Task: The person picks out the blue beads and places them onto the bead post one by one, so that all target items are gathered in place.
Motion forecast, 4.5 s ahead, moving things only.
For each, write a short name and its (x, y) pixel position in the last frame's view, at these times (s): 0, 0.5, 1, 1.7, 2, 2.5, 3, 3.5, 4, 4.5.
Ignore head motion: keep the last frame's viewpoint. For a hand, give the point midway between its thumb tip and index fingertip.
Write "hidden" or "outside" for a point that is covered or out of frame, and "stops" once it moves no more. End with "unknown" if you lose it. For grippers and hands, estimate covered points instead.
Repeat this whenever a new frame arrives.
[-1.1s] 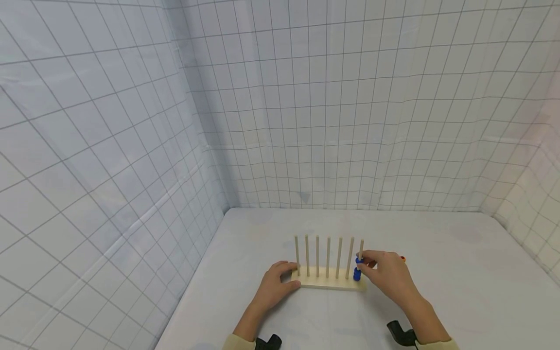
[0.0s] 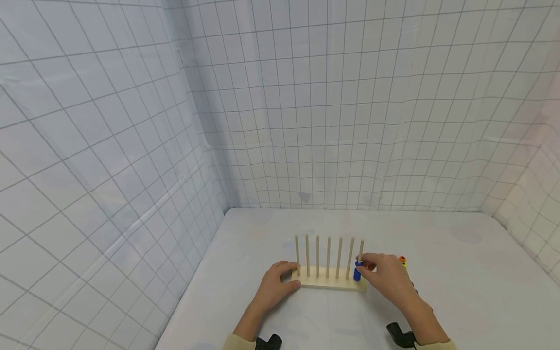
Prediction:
right hand: (349, 265) (349, 266) (348, 268) (350, 267) (356, 266) (384, 269) (409, 286) (419, 305) (417, 312) (417, 314)

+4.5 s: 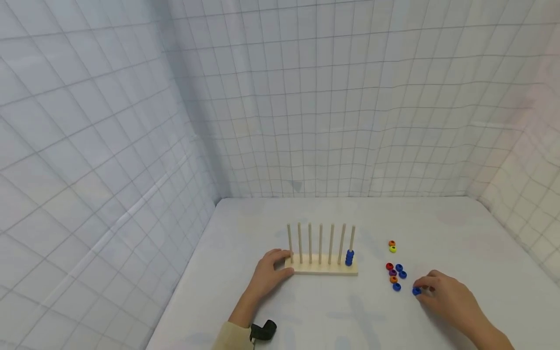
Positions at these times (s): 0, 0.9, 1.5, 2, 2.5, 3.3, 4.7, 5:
blue bead: (417, 291) (417, 287) (410, 276) (404, 271) (402, 262) (393, 249) (374, 228) (372, 227)
right hand: (406, 294) (407, 290) (399, 280) (394, 274) (391, 267) (382, 252) (364, 232) (362, 230)

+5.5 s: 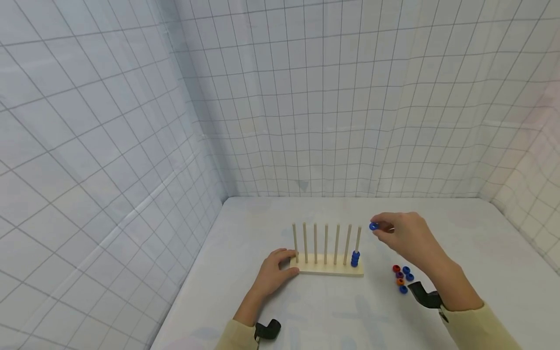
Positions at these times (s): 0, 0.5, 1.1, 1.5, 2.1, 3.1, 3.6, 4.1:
blue bead: (374, 227) (366, 224) (362, 224) (361, 226) (360, 229) (360, 235) stops
right hand: (364, 229) (357, 227) (353, 229) (351, 231) (350, 234) (351, 239) stops

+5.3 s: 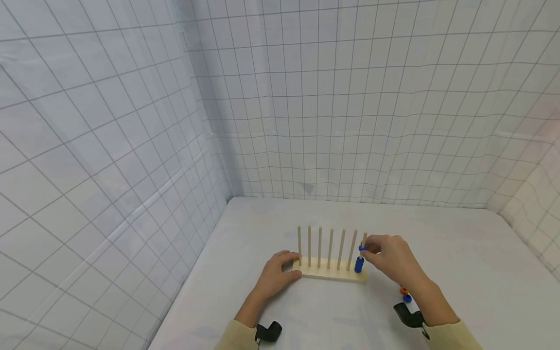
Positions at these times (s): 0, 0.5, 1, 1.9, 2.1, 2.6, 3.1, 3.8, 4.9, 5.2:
right hand: (353, 253) (352, 254) (352, 256) (352, 258) (352, 258) (352, 259) (352, 259) (368, 260) (394, 290) (394, 296)

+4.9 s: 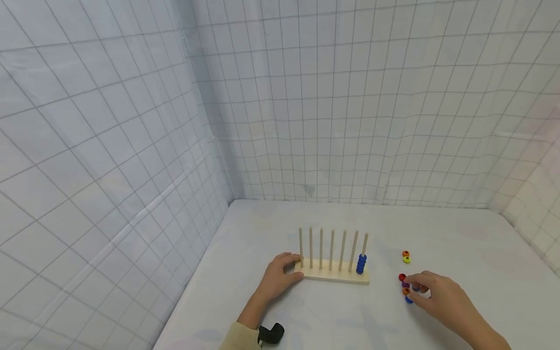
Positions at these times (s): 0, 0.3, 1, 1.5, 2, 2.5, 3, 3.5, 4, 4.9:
blue bead: (409, 299) (409, 299) (407, 300) (406, 303) (404, 299) (401, 290) (399, 281) (397, 274) (394, 267) (387, 254)
right hand: (397, 291) (397, 298) (397, 302) (394, 306) (393, 302) (390, 293) (387, 283) (384, 275) (382, 270) (376, 255)

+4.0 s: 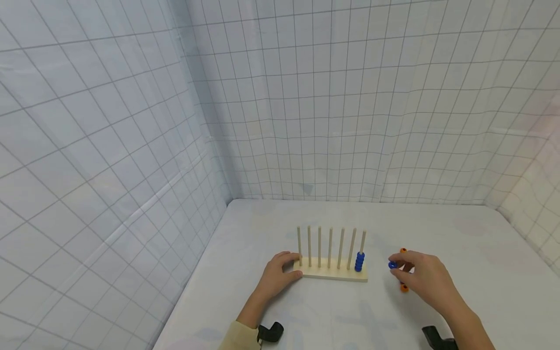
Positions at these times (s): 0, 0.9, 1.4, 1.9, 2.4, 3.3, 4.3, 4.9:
blue bead: (392, 264) (385, 251) (381, 243) (377, 238) (375, 233) (368, 229) (364, 230) (364, 232)
right hand: (381, 267) (374, 253) (369, 245) (366, 239) (364, 234) (357, 230) (354, 232) (354, 234)

